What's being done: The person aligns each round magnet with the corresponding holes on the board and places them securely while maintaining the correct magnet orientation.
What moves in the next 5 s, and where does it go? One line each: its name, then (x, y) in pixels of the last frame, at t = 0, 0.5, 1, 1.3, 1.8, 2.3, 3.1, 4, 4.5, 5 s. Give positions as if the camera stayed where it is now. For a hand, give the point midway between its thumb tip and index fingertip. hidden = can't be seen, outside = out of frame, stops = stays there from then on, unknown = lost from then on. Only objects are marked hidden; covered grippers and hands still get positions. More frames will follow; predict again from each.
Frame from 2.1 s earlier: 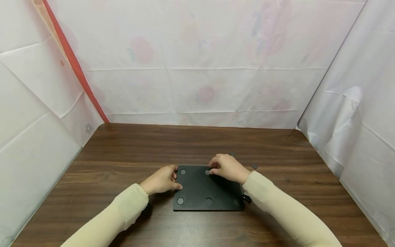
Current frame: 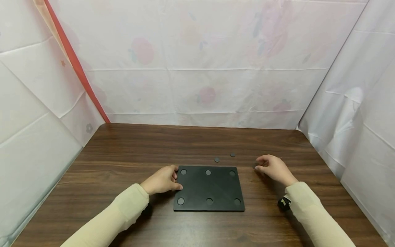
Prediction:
round gray magnet: (254, 167) (255, 166) (255, 167) (254, 167) (255, 167) (253, 165) (243, 162) (218, 176) (211, 186) (210, 196)
right hand: (251, 165) (251, 168) (251, 168) (251, 168) (252, 169) (250, 167) (239, 163) (214, 179) (208, 189) (206, 198)

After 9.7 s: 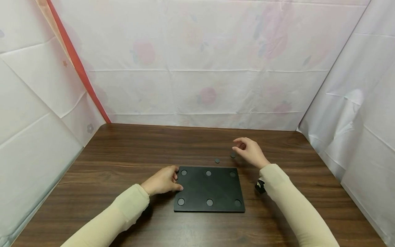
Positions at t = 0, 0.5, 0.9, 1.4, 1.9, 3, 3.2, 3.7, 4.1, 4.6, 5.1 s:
round gray magnet: (233, 156) (233, 156) (233, 156) (233, 156) (233, 156) (236, 153) (235, 153) (234, 159) (234, 166) (233, 172) (232, 173)
right hand: (228, 146) (228, 150) (228, 156) (229, 156) (229, 157) (231, 154) (231, 155) (230, 161) (229, 167) (228, 174) (228, 175)

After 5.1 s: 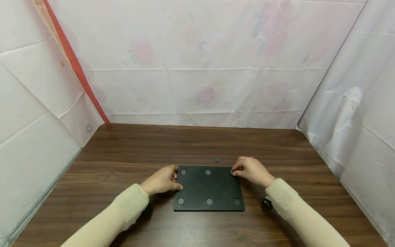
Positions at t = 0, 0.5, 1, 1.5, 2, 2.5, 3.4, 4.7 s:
right hand: (227, 174) (227, 174) (227, 174) (227, 174) (227, 174) (228, 170) (221, 157) (210, 160)

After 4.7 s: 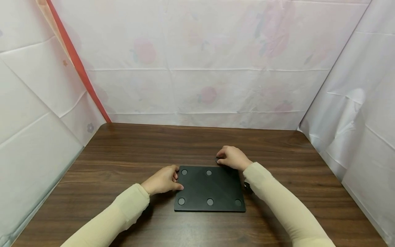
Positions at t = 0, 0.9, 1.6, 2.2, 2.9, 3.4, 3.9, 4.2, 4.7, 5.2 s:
round gray magnet: (218, 160) (218, 160) (219, 161) (223, 163) (232, 170) (237, 179) (238, 190) (238, 197) (238, 202) (238, 202)
right hand: (211, 160) (212, 161) (214, 162) (218, 163) (227, 171) (232, 181) (234, 192) (233, 199) (233, 205) (232, 204)

